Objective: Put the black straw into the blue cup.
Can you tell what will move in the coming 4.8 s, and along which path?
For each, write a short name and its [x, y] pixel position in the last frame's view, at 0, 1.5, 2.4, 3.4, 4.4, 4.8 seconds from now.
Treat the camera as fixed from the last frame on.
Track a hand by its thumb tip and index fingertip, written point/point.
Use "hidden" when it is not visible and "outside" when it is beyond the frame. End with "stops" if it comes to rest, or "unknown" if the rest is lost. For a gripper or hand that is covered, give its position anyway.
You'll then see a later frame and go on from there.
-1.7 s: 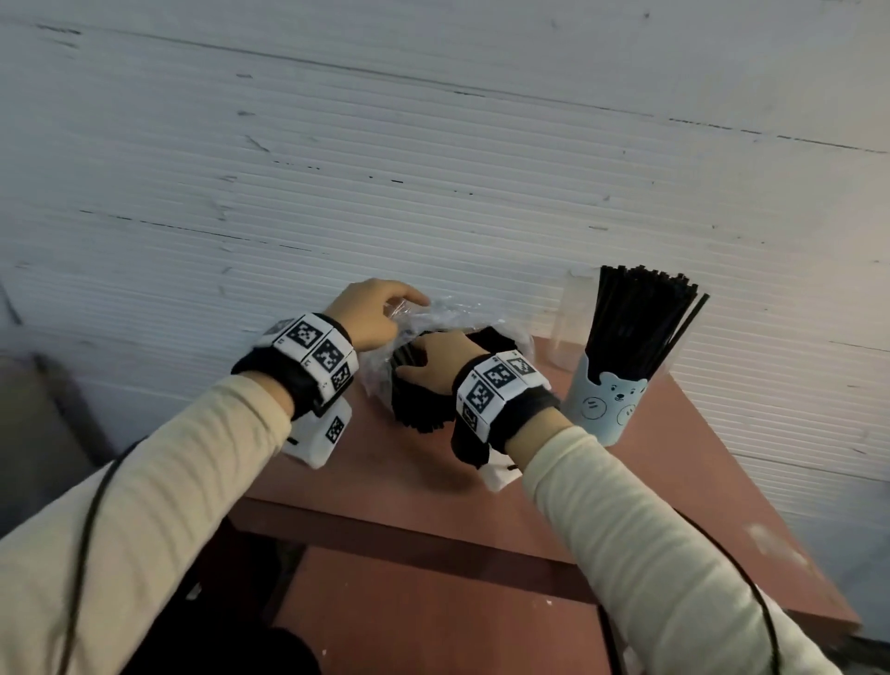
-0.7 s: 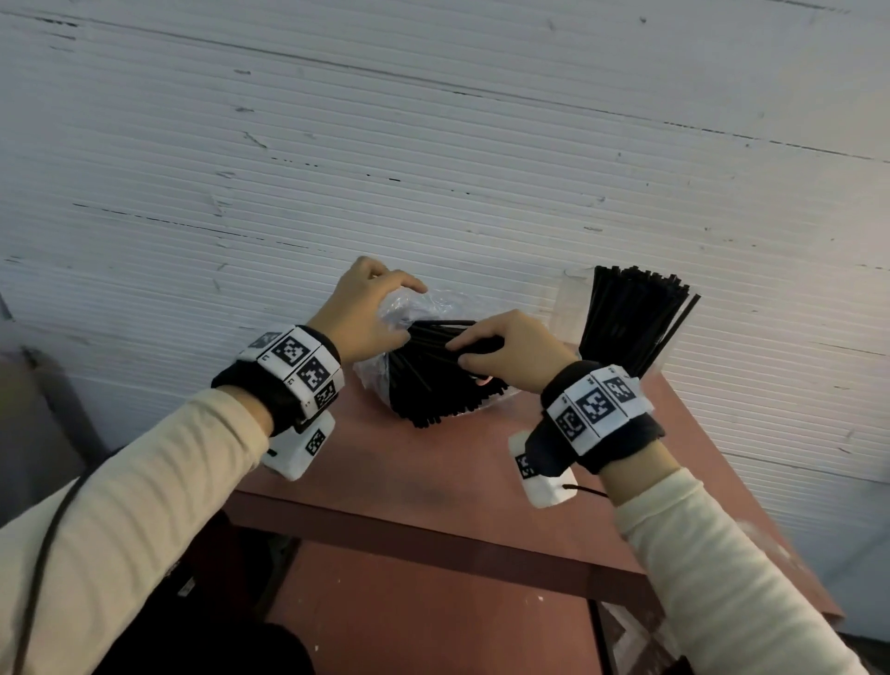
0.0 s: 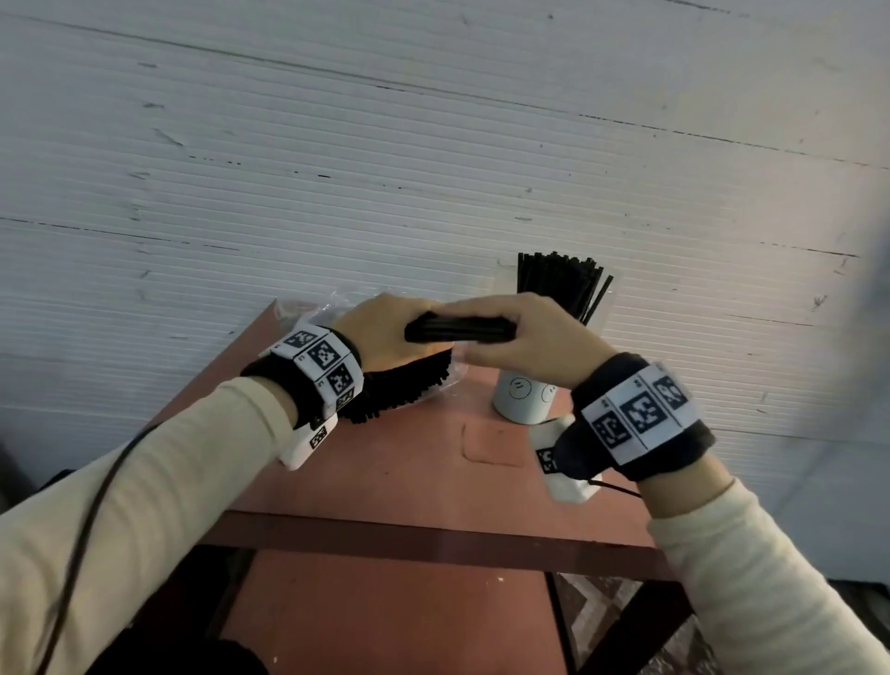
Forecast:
bunch of black straws: [456, 328] [588, 319] [594, 279] [572, 286] [550, 298] [553, 303]
left hand: [447, 342]/[440, 333] [588, 379]/[556, 326] [561, 380]/[551, 330] [546, 387]/[540, 331] [533, 394]/[518, 335] [536, 394]/[521, 340]
right hand: [453, 350]/[432, 309] [573, 282]/[588, 293] [584, 251]/[592, 266] [545, 261]/[573, 285] [554, 259]/[561, 222] [590, 272]/[589, 254]

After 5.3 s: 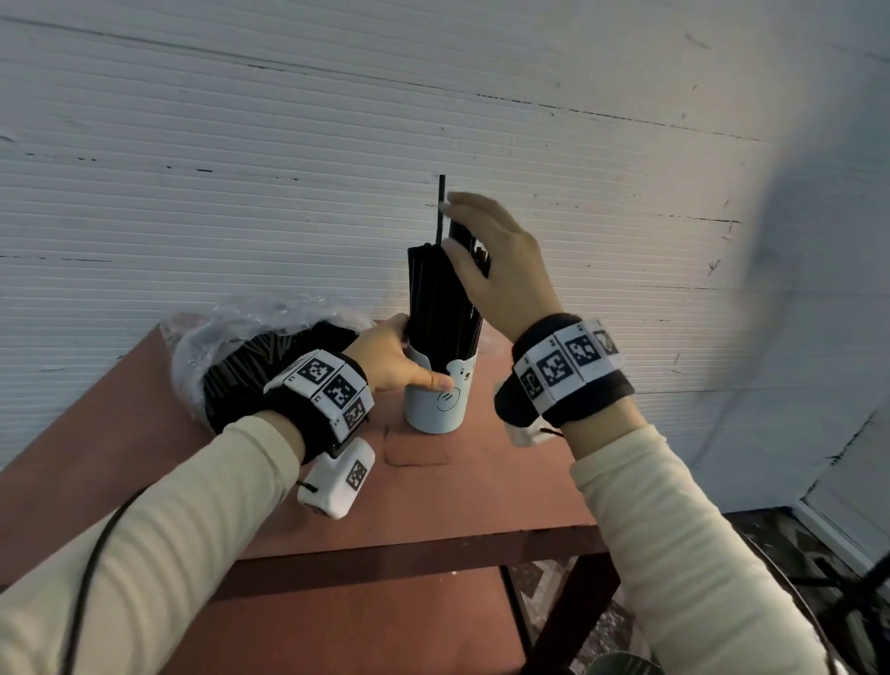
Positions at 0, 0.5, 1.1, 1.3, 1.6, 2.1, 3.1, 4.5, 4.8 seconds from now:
single black straw: [441, 217] [441, 217] [441, 217] [440, 215] [461, 232] [461, 246] [461, 254] hidden hidden
left hand: [463, 384]/[433, 331] [460, 383]/[433, 333] [460, 383]/[433, 334] [460, 384]/[432, 336] [450, 389]/[435, 335] [439, 380]/[414, 334] [446, 379]/[410, 334] [436, 385]/[436, 338] [360, 290]/[364, 253]
right hand: [452, 236]/[446, 203] [457, 264]/[447, 228] [448, 214]/[453, 171] [434, 208]/[425, 171] [452, 229]/[461, 200] [463, 221]/[460, 214] [459, 268]/[458, 277] [453, 276]/[489, 224] [424, 345]/[460, 298]

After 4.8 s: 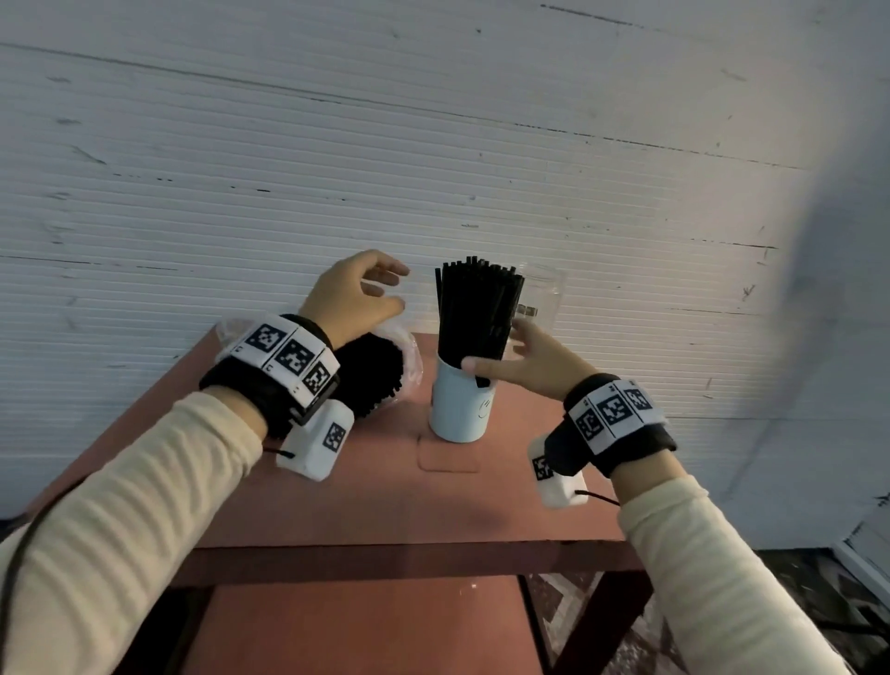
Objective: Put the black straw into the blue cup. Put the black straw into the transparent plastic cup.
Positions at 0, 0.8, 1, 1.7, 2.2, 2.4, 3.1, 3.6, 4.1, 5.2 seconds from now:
blue bear cup: [462, 401] [422, 353] [404, 341] [409, 331] stops
transparent plastic cup: hidden [442, 286] [442, 286] [442, 286] [443, 297] [456, 300] [440, 367] [430, 397] stops
bunch of black straws: hidden hidden hidden hidden hidden hidden hidden hidden [312, 352] [381, 342]
left hand: [403, 304]/[408, 270] [296, 324]/[325, 311] [274, 312]/[311, 295] [307, 316]/[326, 298] [309, 320]/[329, 300] [307, 325]/[325, 308] [275, 363]/[314, 317] [279, 342]/[309, 299] [276, 324]/[310, 280] [385, 381]/[395, 324]
right hand: [461, 357]/[494, 314] [420, 332]/[443, 324] [401, 321]/[429, 311] [453, 298]/[499, 294] [458, 296]/[504, 292] [472, 298]/[519, 288] [449, 343]/[512, 321] [299, 355]/[299, 359] [315, 355]/[300, 340] [379, 350]/[363, 340]

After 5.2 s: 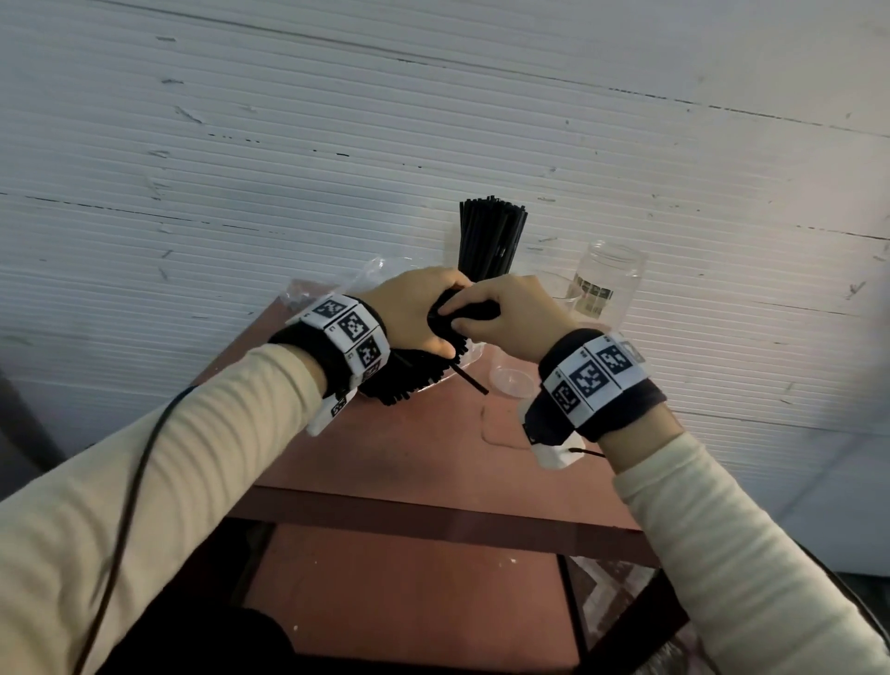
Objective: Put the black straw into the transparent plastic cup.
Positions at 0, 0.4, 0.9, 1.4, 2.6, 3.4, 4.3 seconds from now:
transparent plastic cup: [517, 369] [517, 369] [517, 369] [517, 369] [517, 369] hidden [538, 333]
bunch of black straws: [456, 312] [458, 301] [448, 302] [489, 232] [495, 346] [548, 325] [550, 278]
left hand: [456, 351]/[469, 295] [450, 323]/[447, 321] [453, 320]/[440, 316] [506, 267]/[506, 266] [531, 372]/[522, 377] [575, 381]/[562, 379] [549, 323]/[514, 275]
right hand: [456, 320]/[440, 309] [460, 328]/[483, 276] [482, 312]/[484, 318] [482, 231]/[509, 151] [485, 283]/[497, 248] [514, 313]/[541, 316] [529, 274]/[553, 279]

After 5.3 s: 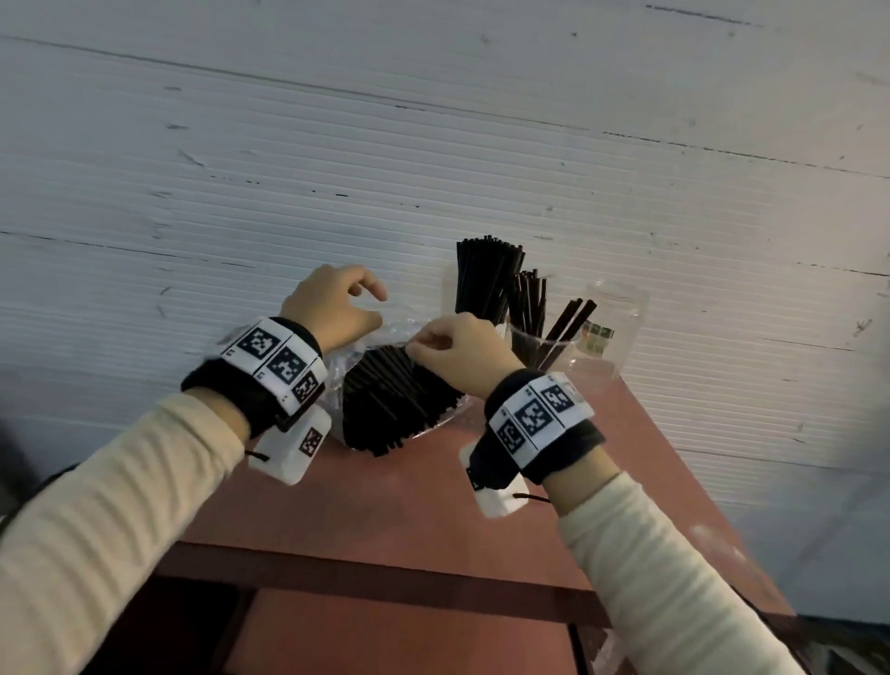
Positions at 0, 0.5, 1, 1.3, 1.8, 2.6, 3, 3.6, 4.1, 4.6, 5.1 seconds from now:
transparent plastic cup: [537, 355] [537, 355] [537, 355] [537, 355] [537, 355] [537, 355] [537, 355] hidden hidden hidden [543, 389]
bunch of black straws: hidden hidden [347, 374] [354, 372] [404, 386] [569, 354] [532, 415] [542, 435] [548, 435] [587, 423] [684, 244]
left hand: [381, 320]/[388, 299] [341, 349]/[366, 316] [327, 341]/[351, 309] [323, 347]/[349, 314] [393, 408]/[423, 349] [559, 365]/[526, 378] [557, 393]/[545, 389] [557, 430]/[554, 434] [551, 451]/[534, 475] [579, 475]/[555, 482] [598, 351]/[506, 264]
right hand: [410, 343]/[415, 352] [367, 355]/[374, 368] [364, 382]/[355, 366] [387, 386]/[365, 379] [448, 406]/[422, 398] [536, 252]/[542, 215] [496, 301]/[490, 275] [511, 329]/[497, 322] [505, 339]/[505, 308] [516, 399]/[511, 365] [646, 204]/[655, 216]

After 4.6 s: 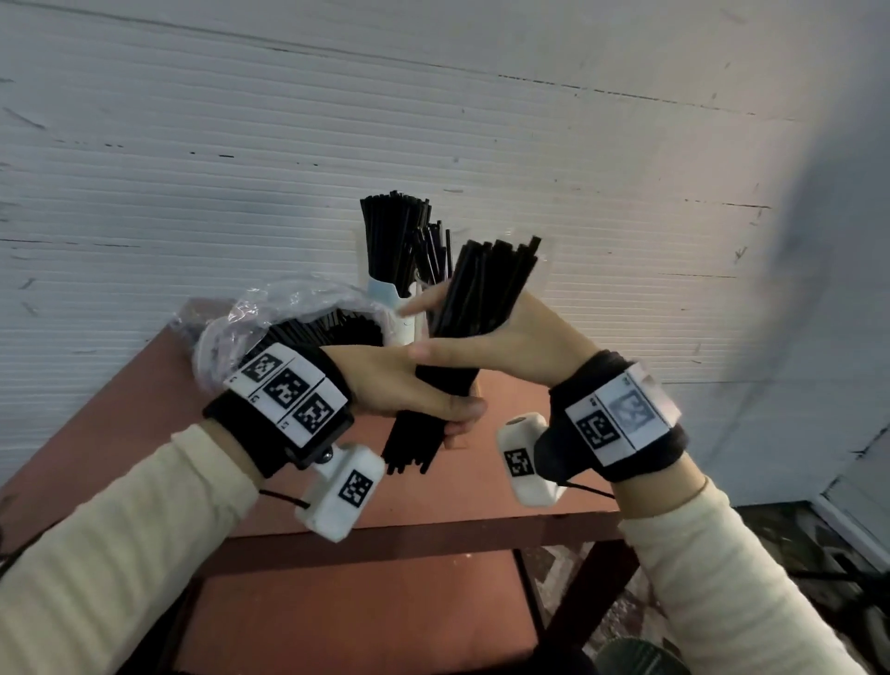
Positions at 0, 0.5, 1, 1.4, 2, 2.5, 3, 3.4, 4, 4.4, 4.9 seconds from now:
bunch of black straws: [458, 353] [535, 166] [459, 238] [422, 286] [422, 286] [422, 286] [422, 286] [422, 286] [422, 286] [422, 286] hidden
bunch of black straws: hidden hidden hidden hidden hidden hidden [270, 348] [286, 336] [347, 333] [434, 268] [423, 340]
left hand: [484, 413]/[467, 424] [498, 294]/[408, 217] [470, 311]/[432, 263] [471, 310]/[433, 262] [406, 301]/[398, 260] [245, 344]/[277, 311] [240, 319]/[265, 278] [239, 323]/[265, 279] [346, 380]/[363, 305] [433, 320]/[425, 314] [470, 347]/[461, 339]
right hand: [412, 347]/[408, 315] [527, 141]/[538, 153] [437, 239]/[457, 244] [436, 212]/[450, 181] [412, 226]/[407, 230] [261, 358]/[275, 365] [268, 352]/[252, 332] [286, 344]/[261, 327] [360, 344]/[332, 329] [420, 227]/[415, 179] [391, 266]/[386, 221]

